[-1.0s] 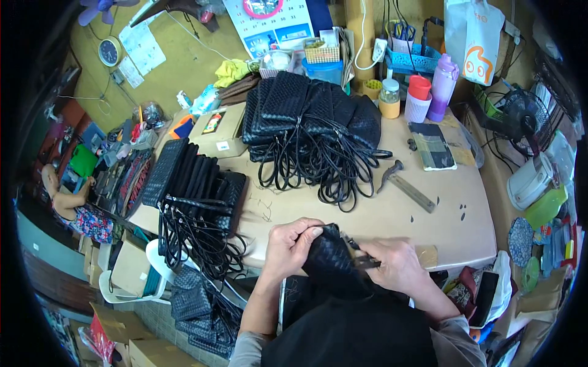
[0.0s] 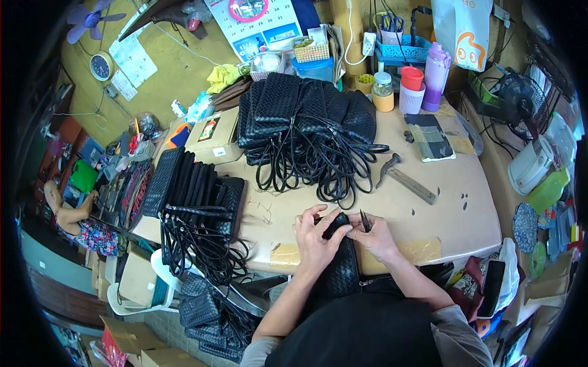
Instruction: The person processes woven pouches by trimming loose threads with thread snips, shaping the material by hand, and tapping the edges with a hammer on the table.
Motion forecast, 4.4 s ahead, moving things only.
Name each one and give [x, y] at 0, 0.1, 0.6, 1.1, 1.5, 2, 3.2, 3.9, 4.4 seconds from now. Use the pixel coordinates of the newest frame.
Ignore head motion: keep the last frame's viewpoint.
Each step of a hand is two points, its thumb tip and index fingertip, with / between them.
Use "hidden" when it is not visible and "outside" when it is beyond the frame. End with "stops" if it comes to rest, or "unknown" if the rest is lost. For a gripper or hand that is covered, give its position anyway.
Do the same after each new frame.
black woven pouch: [338, 261] [338, 262] [340, 262] [341, 261] [346, 263] [345, 260] [348, 260] [340, 220] [335, 224]
thread snips: [366, 223] [366, 223] [367, 222] [395, 205] [378, 216] [389, 205] [380, 225] [368, 217] [351, 232]
left hand: [346, 228]/[339, 210] [345, 226]/[339, 212] [329, 217]/[334, 219] [352, 237]/[347, 216] [367, 233]/[355, 213] [363, 240]/[356, 221] [350, 230]/[345, 219] [308, 232]/[306, 223] [318, 225]/[316, 220]
right hand: [345, 232]/[346, 221] [345, 233]/[348, 225] [350, 230]/[354, 230] [385, 204]/[386, 207] [373, 214]/[373, 209] [382, 205]/[386, 202] [360, 227]/[363, 225] [351, 220]/[359, 212] [346, 227]/[347, 220]

